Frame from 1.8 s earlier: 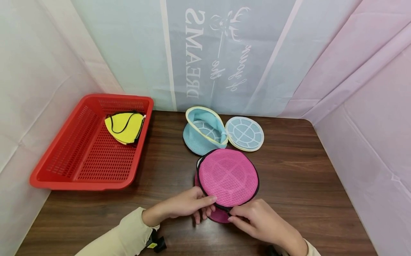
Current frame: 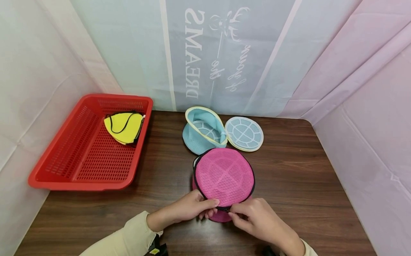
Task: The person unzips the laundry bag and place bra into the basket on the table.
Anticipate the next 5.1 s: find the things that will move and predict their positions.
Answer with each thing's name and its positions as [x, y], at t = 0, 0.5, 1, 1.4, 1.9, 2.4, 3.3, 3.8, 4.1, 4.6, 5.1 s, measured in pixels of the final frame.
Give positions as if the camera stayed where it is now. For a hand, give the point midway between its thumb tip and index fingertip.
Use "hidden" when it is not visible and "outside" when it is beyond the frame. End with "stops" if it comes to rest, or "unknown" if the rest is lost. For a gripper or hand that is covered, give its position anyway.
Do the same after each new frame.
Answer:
left hand: [219, 211] [219, 210] [217, 211] [217, 210] [216, 210] [216, 210] [212, 204] [208, 199] [208, 199] [206, 206] [208, 213]
right hand: [238, 221] [246, 218] [258, 212] [267, 204] [272, 194] [271, 194] [269, 205] [263, 212] [259, 215] [256, 217] [250, 220]

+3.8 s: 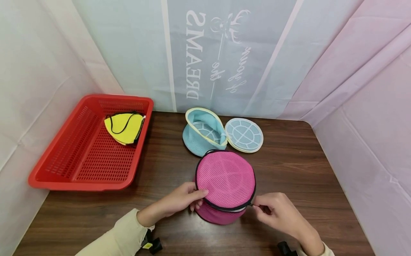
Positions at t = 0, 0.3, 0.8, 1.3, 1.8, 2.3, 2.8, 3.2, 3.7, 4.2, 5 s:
left hand: [207, 200] [207, 200] [205, 207] [207, 214] [212, 218] [212, 210] [211, 209] [210, 209] [208, 208] [207, 209] [204, 212]
right hand: [262, 214] [258, 216] [255, 219] [250, 221] [246, 223] [242, 226] [244, 223] [249, 221] [259, 215] [263, 210] [269, 198]

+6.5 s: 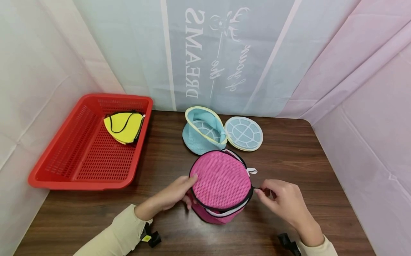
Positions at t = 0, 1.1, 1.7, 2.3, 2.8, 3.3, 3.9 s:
right hand: [265, 195] [224, 214] [222, 217] [223, 215] [226, 214] [226, 212] [236, 202]

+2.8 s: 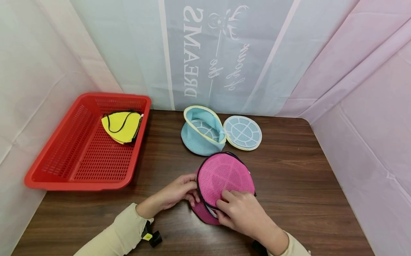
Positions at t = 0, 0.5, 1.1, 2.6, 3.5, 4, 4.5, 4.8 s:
pink mesh laundry bag: [223, 188] [222, 187] [220, 186] [217, 185] stops
left hand: [205, 189] [205, 186] [199, 185] [192, 181] [191, 180] [192, 182] [194, 184] [194, 186]
right hand: [225, 214] [225, 211] [235, 202] [287, 171] [288, 174] [284, 189] [278, 201] [278, 202]

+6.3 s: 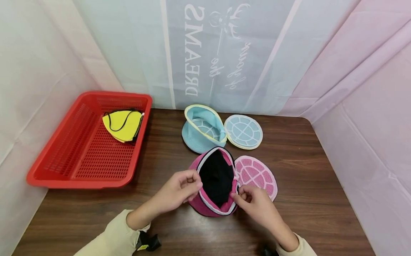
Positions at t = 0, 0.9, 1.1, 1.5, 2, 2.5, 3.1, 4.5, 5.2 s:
black bra: [216, 178] [216, 178] [216, 178] [218, 175] [217, 175] [215, 175] [214, 174] [214, 168] [197, 151]
left hand: [203, 189] [224, 192] [224, 193] [221, 191] [216, 187] [212, 182] [212, 174] [205, 164] [181, 146]

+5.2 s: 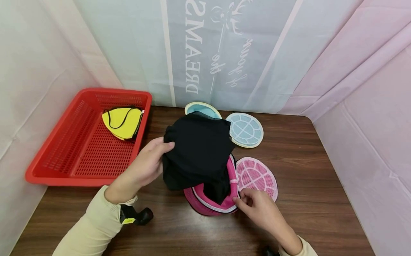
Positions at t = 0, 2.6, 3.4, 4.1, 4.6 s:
black bra: [198, 150] [101, 143] [107, 152] [108, 154] [109, 156]
left hand: [181, 144] [91, 133] [99, 144] unknown

